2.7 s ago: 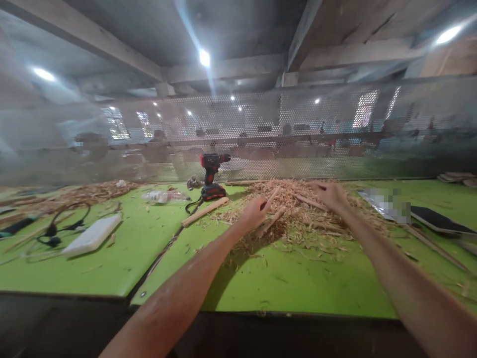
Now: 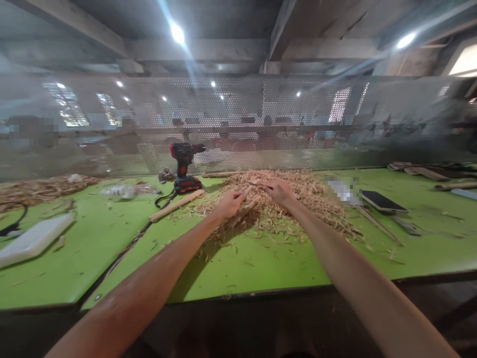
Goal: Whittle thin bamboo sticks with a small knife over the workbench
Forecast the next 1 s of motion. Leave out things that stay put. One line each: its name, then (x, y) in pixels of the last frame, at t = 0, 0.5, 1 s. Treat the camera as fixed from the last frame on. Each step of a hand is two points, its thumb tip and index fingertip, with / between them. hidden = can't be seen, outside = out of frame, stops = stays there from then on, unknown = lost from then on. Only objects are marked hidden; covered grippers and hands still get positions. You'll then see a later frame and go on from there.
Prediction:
small whittling knife: (261, 186) (268, 182) (276, 179)

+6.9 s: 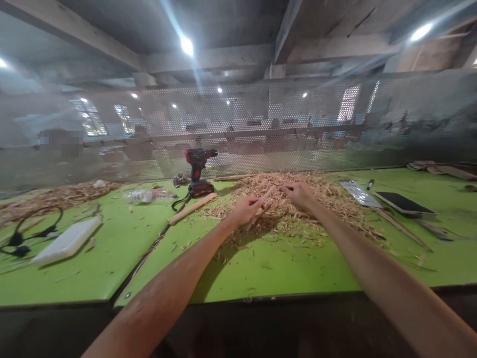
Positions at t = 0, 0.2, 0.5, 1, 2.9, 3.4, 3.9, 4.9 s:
small whittling knife: (288, 188) (310, 178) (290, 177) hidden (285, 183) (279, 188) (306, 181) (304, 181)
left hand: (266, 200)/(264, 210) (265, 197)/(262, 207) (259, 192)/(258, 203) (258, 195)/(259, 204) (262, 191)/(259, 202) (265, 196)/(259, 207) (266, 197)/(262, 207) (263, 193)/(262, 204)
right hand: (281, 186)/(282, 192) (298, 174)/(299, 184) (279, 175)/(283, 185) unknown

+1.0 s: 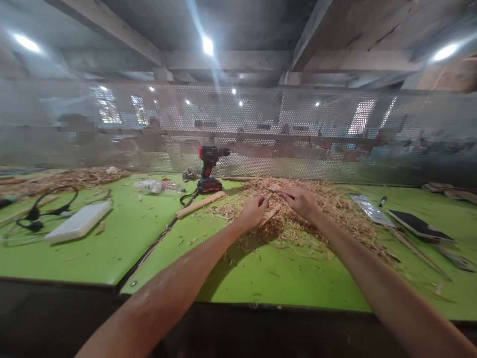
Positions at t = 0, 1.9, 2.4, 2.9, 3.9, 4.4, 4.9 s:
small whittling knife: hidden (296, 191) (289, 196) (317, 191) (315, 191) (287, 193) (288, 196)

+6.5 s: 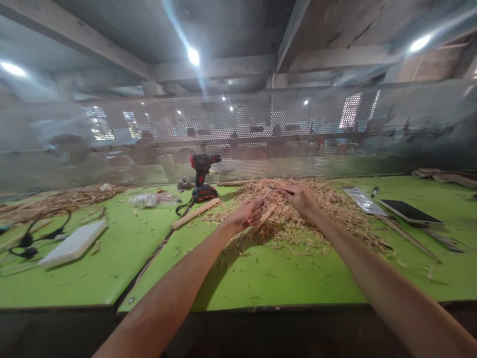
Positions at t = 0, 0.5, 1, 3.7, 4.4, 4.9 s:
thin bamboo stick: (259, 203) (256, 200) (257, 200) (252, 201) (249, 193) (249, 193)
small whittling knife: (283, 190) (282, 188) (304, 184) (291, 188) (269, 194) (269, 194)
left hand: (264, 196)/(265, 208) (257, 193)/(265, 202) (259, 194)/(264, 204) (255, 195)/(255, 198) (250, 191)/(247, 189) (251, 191)/(247, 192)
right hand: (280, 186)/(279, 188) (274, 188)/(271, 188) (292, 182)/(292, 186) (280, 185)/(281, 196) (265, 207)/(265, 211) (264, 205)/(270, 211)

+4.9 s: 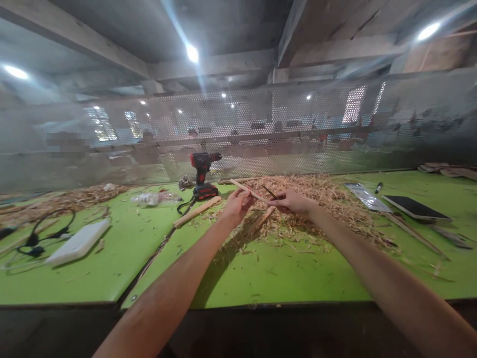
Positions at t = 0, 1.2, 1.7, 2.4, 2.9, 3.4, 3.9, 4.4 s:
thin bamboo stick: (250, 192) (254, 208) (250, 211) (249, 198) stops
small whittling knife: (271, 193) (267, 188) (269, 190) (260, 184) (262, 188) stops
left hand: (253, 190)/(248, 191) (263, 194)/(261, 197) (263, 188)/(261, 198) (260, 185)/(253, 198) (260, 188)/(254, 202) stops
right hand: (265, 204)/(271, 210) (267, 189)/(259, 189) (266, 191)/(262, 192) (264, 188)/(257, 186) (264, 190)/(257, 188) (260, 195)/(256, 188) (264, 191)/(257, 186) (265, 190)/(258, 188)

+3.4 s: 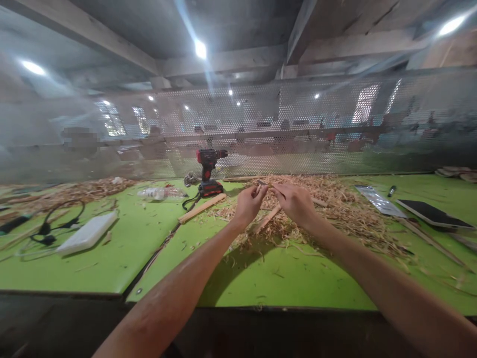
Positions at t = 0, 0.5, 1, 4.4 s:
thin bamboo stick: (257, 195) (257, 196) (258, 196) (251, 218)
small whittling knife: (270, 185) (269, 186) (270, 186) (288, 192)
left hand: (268, 186)/(256, 200) (268, 187)/(257, 201) (268, 186)/(257, 202) (254, 197)/(249, 193)
right hand: (267, 194)/(263, 187) (271, 190)/(264, 185) (273, 189)/(265, 187) (283, 190)/(281, 194)

